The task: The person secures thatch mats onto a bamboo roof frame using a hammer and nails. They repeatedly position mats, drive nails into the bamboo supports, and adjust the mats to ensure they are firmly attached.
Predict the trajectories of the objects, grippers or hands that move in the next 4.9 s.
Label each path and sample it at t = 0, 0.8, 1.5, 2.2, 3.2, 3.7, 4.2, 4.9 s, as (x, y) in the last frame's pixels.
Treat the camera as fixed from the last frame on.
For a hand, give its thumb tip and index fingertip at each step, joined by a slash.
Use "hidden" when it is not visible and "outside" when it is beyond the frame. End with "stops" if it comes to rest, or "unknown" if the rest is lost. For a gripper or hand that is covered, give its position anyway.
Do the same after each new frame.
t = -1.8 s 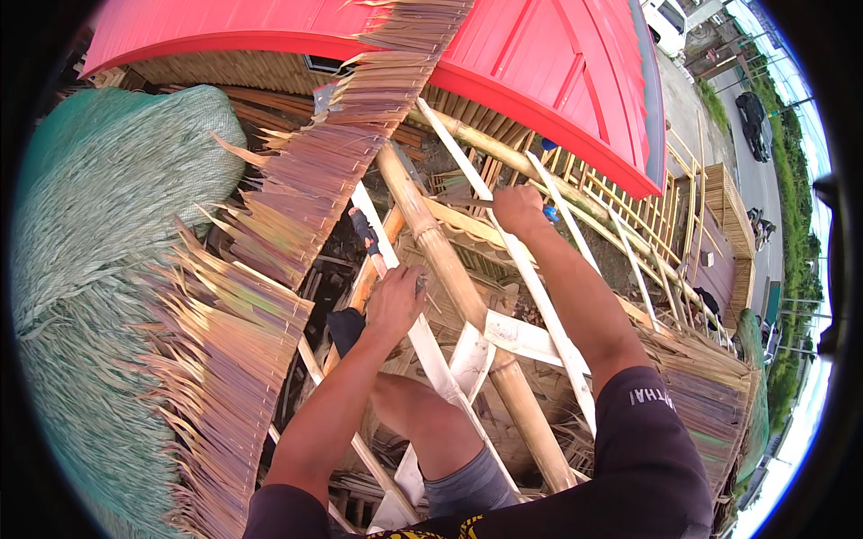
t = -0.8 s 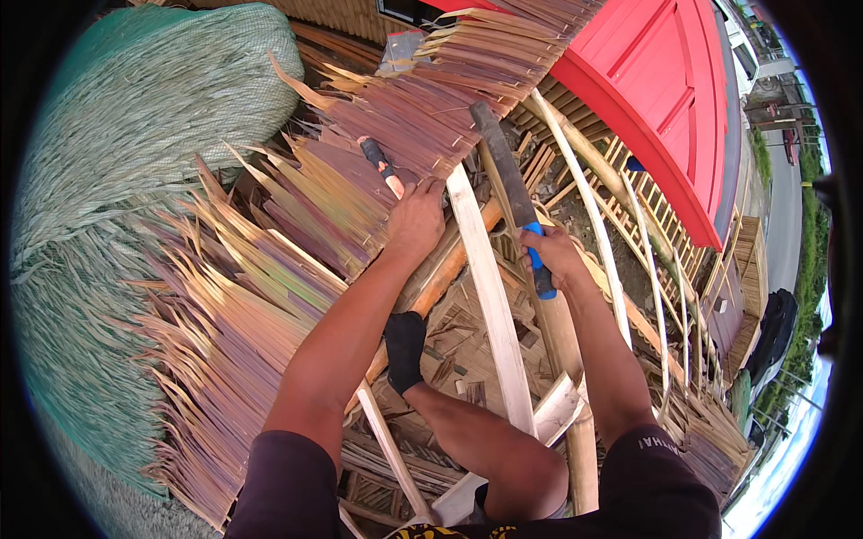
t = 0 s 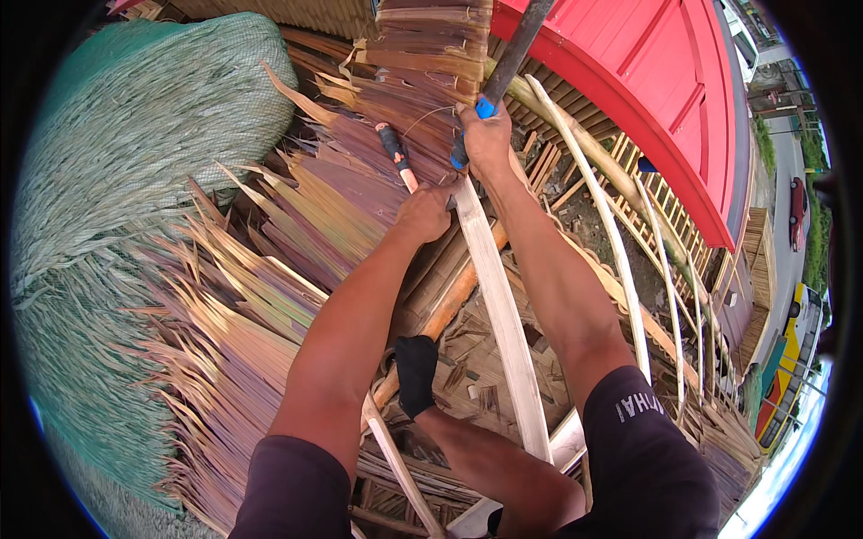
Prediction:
claw hammer with black-taped wooden handle: (409, 178) (247, 274) hidden hidden hidden (78, 305) (351, 417) outside
machete with blue handle: (504, 70) (542, 259) (596, 295) (556, 256) (605, 254) (638, 283) stops
brown palm thatch mat: (421, 84) (176, 252) (145, 282) (130, 273) (120, 233) (222, 378) (294, 498) outside
left hand: (441, 213)/(453, 185) (280, 209)/(301, 228) (265, 250)/(284, 244) (215, 229)/(255, 214) (178, 338)/(191, 373) (271, 403)/(208, 382) (383, 505)/(373, 491) outside
right hand: (462, 104)/(474, 93) (566, 295)/(576, 285) (615, 316)/(629, 305) (579, 289)/(591, 276) (616, 261)/(613, 255) (577, 322)/(604, 255) (350, 435)/(332, 415) outside

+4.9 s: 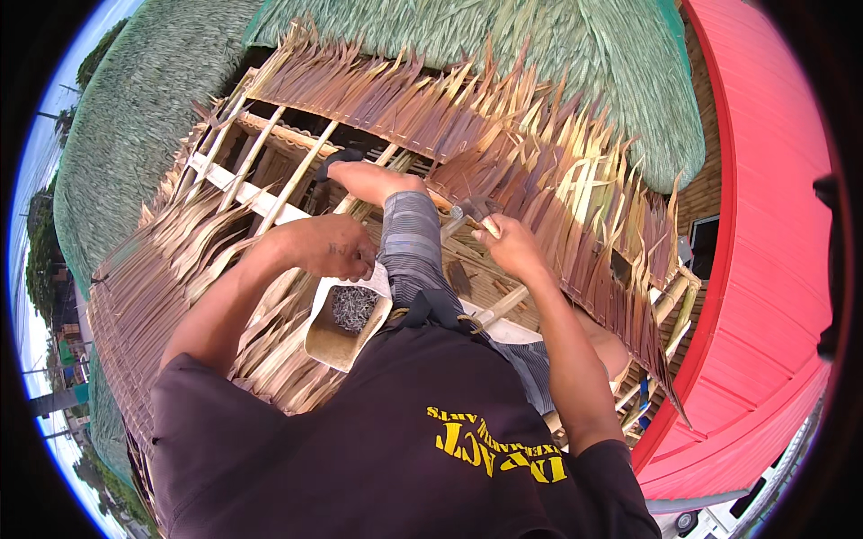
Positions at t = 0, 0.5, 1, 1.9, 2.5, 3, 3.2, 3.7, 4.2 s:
claw hammer with black-taped wooden handle: (492, 229) (428, 248) (435, 245) (431, 245) (432, 246) (456, 234) (501, 231) (539, 278) (714, 267)
brown palm thatch mat: (560, 243) (560, 243) (560, 243) (560, 243) (560, 243) (560, 243) (560, 243) (564, 229) (686, 201)
left hand: (366, 271)/(370, 271) (358, 304)/(364, 293) (354, 302)/(359, 293) (358, 306)/(365, 299) (367, 313)/(366, 309) (426, 236)/(425, 250) (465, 225)/(465, 231) (436, 181)/(439, 181) (578, 146)/(576, 143)
right hand: (478, 235)/(489, 233) (414, 256)/(430, 249) (421, 251)/(439, 251) (417, 251)/(433, 249) (420, 254)/(436, 254) (440, 237)/(429, 226) (481, 223)/(480, 226) (548, 258)/(547, 263) (712, 244)/(709, 249)

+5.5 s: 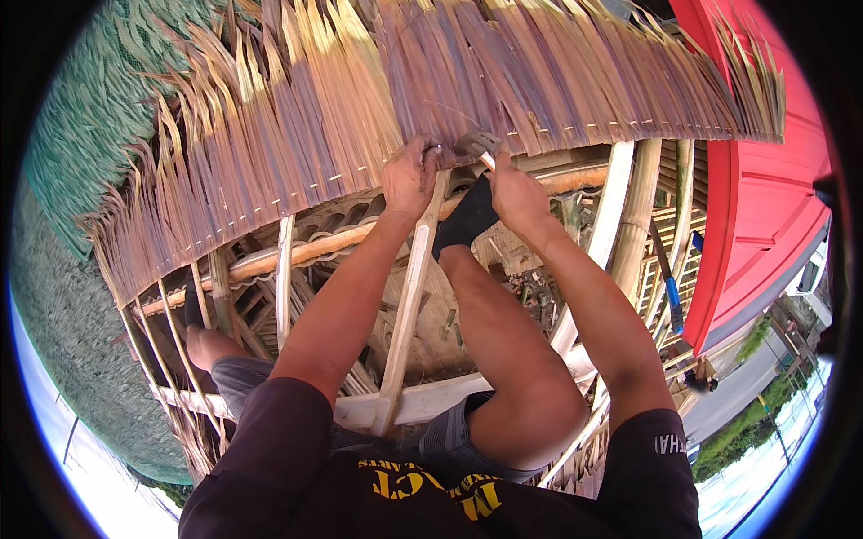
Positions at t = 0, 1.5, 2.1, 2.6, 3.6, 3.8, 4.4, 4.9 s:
claw hammer with black-taped wooden handle: (492, 166) (476, 182) (574, 188) (646, 138) (655, 143) (645, 150) (691, 167) (640, 178)
brown palm thatch mat: (573, 78) (566, 80) (612, 91) (644, 95) (616, 83) (611, 85) (571, 86) (585, 84)
left hand: (431, 157)/(428, 148) (431, 171)/(428, 149) (550, 199)/(555, 175) (602, 132)/(601, 126) (613, 131)/(615, 122) (615, 150)/(609, 131) (575, 130)/(575, 128) (580, 142)/(576, 148)
right hand: (492, 174)/(504, 167) (470, 192)/(483, 189) (556, 182)/(557, 193) (628, 133)/(637, 143) (642, 184)/(665, 144) (638, 186)/(656, 148) (666, 190)/(695, 157) (623, 207)/(637, 185)

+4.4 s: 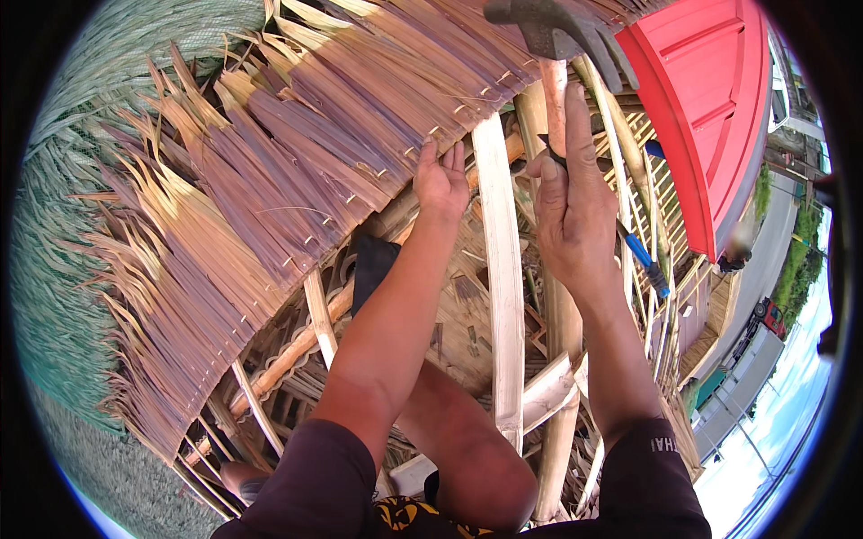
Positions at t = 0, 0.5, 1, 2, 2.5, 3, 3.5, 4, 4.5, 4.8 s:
claw hammer with black-taped wooden handle: (556, 108) (519, 153) (536, 240) outside outside outside outside outside outside outside
brown palm thatch mat: (411, 88) (426, 74) (326, 76) (326, 76) (326, 76) (326, 76) (326, 76) (326, 76) hidden hidden
left hand: (428, 138)/(433, 133) (441, 148)/(448, 152) (443, 258)/(440, 242) (235, 533)/(227, 522) (275, 529)/(270, 525) (275, 521)/(282, 523) (286, 523)/(286, 526) (287, 519)/(286, 521) outside outside
right hand: (539, 161)/(551, 92) (514, 201)/(520, 163) (521, 265)/(527, 262) outside/(258, 534) outside outside outside/(249, 534) outside outside outside

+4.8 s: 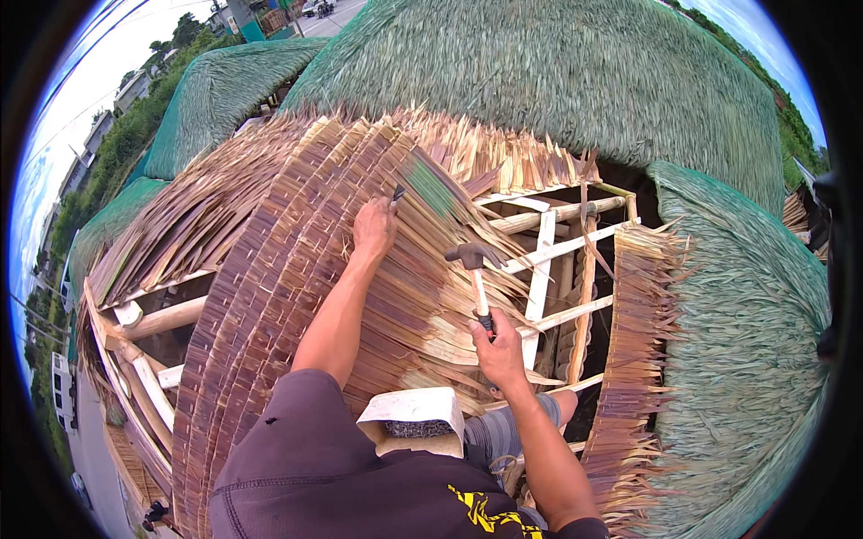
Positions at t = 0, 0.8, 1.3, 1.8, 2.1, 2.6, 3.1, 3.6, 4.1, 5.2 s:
claw hammer with black-taped wooden handle: (481, 296) (484, 319) (448, 363) (588, 307) (509, 337) (575, 312) (553, 345) (726, 379) (674, 422) (593, 392)
brown palm thatch mat with green patch: (384, 296) (365, 338) (392, 297) (410, 332) (457, 339) (503, 293) (494, 310) (705, 304) (684, 394) (619, 387)
left hand: (399, 207)/(393, 209) (309, 341)/(285, 317) (341, 304)/(325, 301) (651, 339)/(663, 323) (628, 445)/(646, 434) (416, 421)/(414, 417) (443, 435)/(447, 429) (641, 360)/(644, 348) (680, 344)/(679, 343) (596, 362)/(595, 361)
right hand: (472, 323)/(481, 320) (468, 347)/(477, 345) (455, 372)/(454, 352) (595, 334)/(599, 302) (538, 345)/(525, 316) (569, 342)/(581, 317) (550, 370)/(564, 344) (718, 409)/(737, 384) (668, 437)/(684, 421) (587, 395)/(589, 399)

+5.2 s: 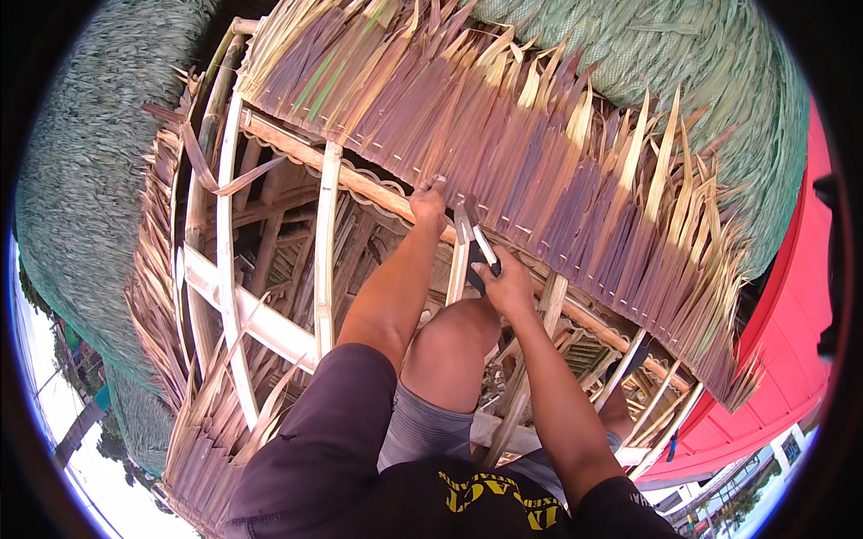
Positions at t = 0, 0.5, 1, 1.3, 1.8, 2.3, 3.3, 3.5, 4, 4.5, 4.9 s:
claw hammer with black-taped wooden handle: (484, 247) (496, 244) (495, 246) (508, 235) (491, 242) (498, 224) (484, 269) (373, 390) (351, 449) (354, 447) (339, 503)
brown palm thatch mat with green patch: (506, 162) (500, 157) (503, 157) (505, 157) (507, 161) (506, 162) (553, 198) stops
left hand: (444, 180)/(442, 177) (428, 176)/(426, 172) (459, 205)/(460, 198) (463, 208)/(461, 201) (437, 183)/(430, 182) (438, 188)/(433, 185) (348, 302)/(353, 293) (336, 485)/(342, 475) (363, 465)/(363, 454) (369, 481)/(362, 473) (335, 513)/(344, 504)
right hand: (482, 267)/(493, 257) (497, 265)/(500, 260) (495, 263)/(502, 267) (502, 257)/(508, 251) (494, 264)/(503, 268) (503, 237)/(510, 234) (499, 312)/(503, 298) (384, 424)/(410, 402) (369, 480)/(391, 446) (371, 476)/(390, 445) (343, 522)/(351, 506)

